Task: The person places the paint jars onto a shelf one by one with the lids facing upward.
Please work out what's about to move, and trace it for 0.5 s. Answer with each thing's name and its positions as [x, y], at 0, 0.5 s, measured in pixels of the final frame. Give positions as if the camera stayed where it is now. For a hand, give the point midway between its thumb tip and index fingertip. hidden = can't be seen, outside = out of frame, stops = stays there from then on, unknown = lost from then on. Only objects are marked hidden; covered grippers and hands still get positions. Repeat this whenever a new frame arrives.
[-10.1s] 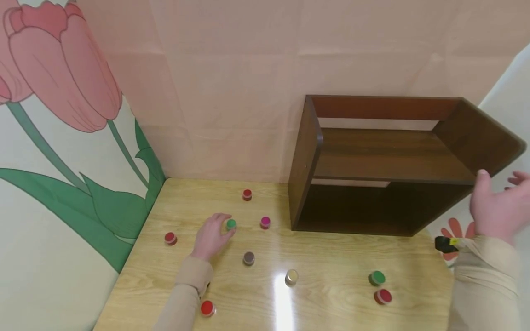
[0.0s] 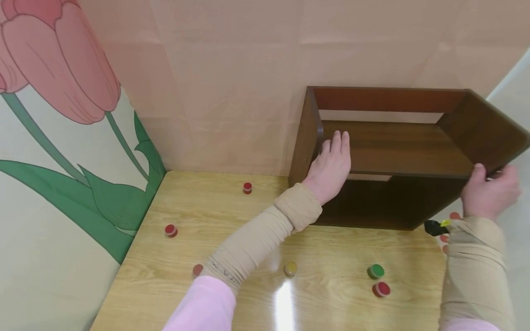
left hand: [358, 143] [376, 142]

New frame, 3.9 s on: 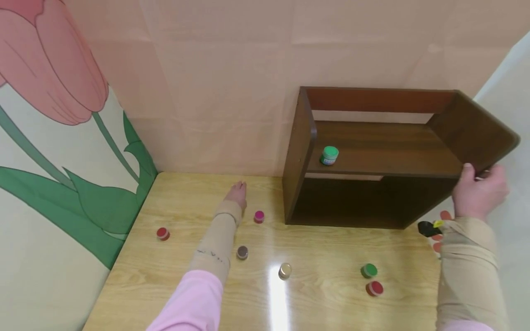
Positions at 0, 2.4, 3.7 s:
left hand: [257, 191] [261, 199] [270, 197]

